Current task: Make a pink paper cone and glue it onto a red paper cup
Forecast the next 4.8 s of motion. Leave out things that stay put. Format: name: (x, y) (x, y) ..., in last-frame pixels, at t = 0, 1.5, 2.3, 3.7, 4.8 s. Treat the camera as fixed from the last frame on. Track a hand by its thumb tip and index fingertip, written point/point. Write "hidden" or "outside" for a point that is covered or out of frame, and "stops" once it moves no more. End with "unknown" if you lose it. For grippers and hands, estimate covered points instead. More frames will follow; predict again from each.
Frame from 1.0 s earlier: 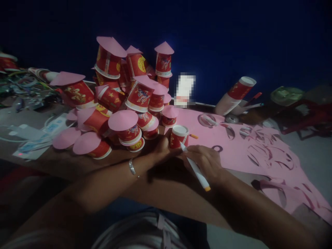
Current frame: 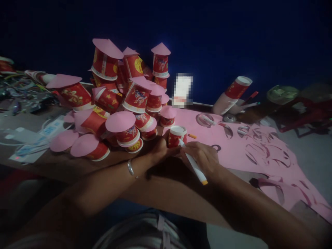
white marker with orange end: (195, 165) (203, 162) (188, 169) (187, 166) (193, 163)
left hand: (188, 149)/(181, 138) (179, 145)/(182, 135) (182, 151)/(176, 144) (189, 147)/(180, 135) (180, 141)/(178, 132)
right hand: (183, 153)/(182, 150) (189, 147)/(188, 150) (182, 158)/(178, 155) (179, 154)/(177, 153) (184, 151)/(181, 150)

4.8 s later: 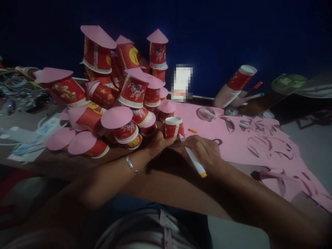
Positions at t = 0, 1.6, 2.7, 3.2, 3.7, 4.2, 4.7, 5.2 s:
white marker with orange end: (193, 158) (192, 168) (196, 156) (198, 153) (200, 159) (198, 159) stops
right hand: (184, 146)/(181, 146) (183, 153)/(180, 153) (185, 145)/(183, 144) (187, 141)/(186, 141) (186, 146)/(184, 144) (186, 148)/(183, 145) (185, 147)/(184, 148) (184, 147)/(183, 150)

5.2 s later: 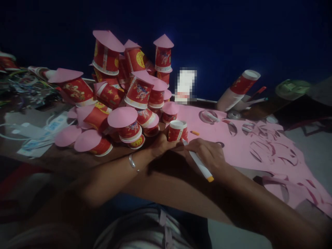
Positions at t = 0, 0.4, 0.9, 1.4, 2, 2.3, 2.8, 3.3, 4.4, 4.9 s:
white marker with orange end: (199, 162) (202, 165) (201, 140) (196, 138) (197, 139) (197, 140) (192, 143) (194, 144) (202, 149) (199, 153)
left hand: (185, 141)/(183, 130) (184, 142)/(183, 132) (183, 140)/(184, 129) (183, 141)/(185, 127) (178, 136)/(184, 125) (177, 134)/(180, 123) (175, 127)/(180, 123) (176, 128)/(177, 126) (178, 131)/(180, 128) (177, 128)/(185, 126)
right hand: (187, 148)/(186, 151) (188, 149)/(187, 151) (190, 138)/(190, 130) (181, 145)/(187, 125) (186, 142)/(188, 129) (186, 142)/(187, 130) (186, 144)/(183, 136) (183, 144)/(183, 138) (187, 148)/(192, 141) (190, 147)/(188, 148)

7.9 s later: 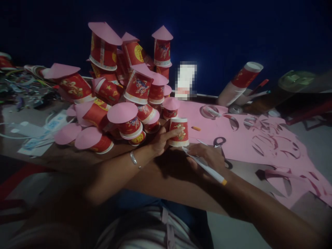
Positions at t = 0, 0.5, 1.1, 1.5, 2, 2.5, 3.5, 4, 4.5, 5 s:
left hand: (182, 130)/(183, 121) (184, 132)/(185, 127) (181, 130)/(180, 126) (183, 130)/(181, 124) (183, 129)/(181, 126) (183, 130)/(179, 125) (187, 132)/(181, 128) stops

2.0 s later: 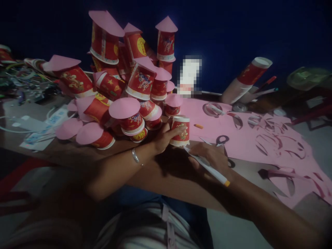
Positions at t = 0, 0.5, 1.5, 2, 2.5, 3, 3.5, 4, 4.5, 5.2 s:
right hand: (190, 156)/(188, 155) (190, 156)/(188, 155) (188, 157)/(186, 156) (188, 157)/(186, 155) (190, 153)/(188, 155) (191, 152)/(188, 155) (191, 154)/(187, 155) (192, 153)/(189, 155) (194, 150)/(192, 154) (192, 152)/(189, 155)

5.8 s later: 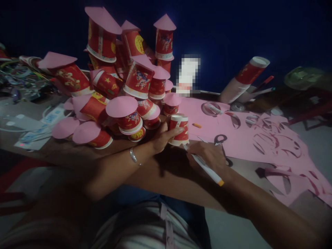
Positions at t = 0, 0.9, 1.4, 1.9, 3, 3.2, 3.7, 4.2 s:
white marker with orange end: (204, 166) (208, 173) (203, 170) (202, 168) (203, 169) (205, 170) (202, 166) (204, 170)
right hand: (189, 151)/(187, 153) (189, 155)/(188, 159) (188, 155)/(186, 157) stops

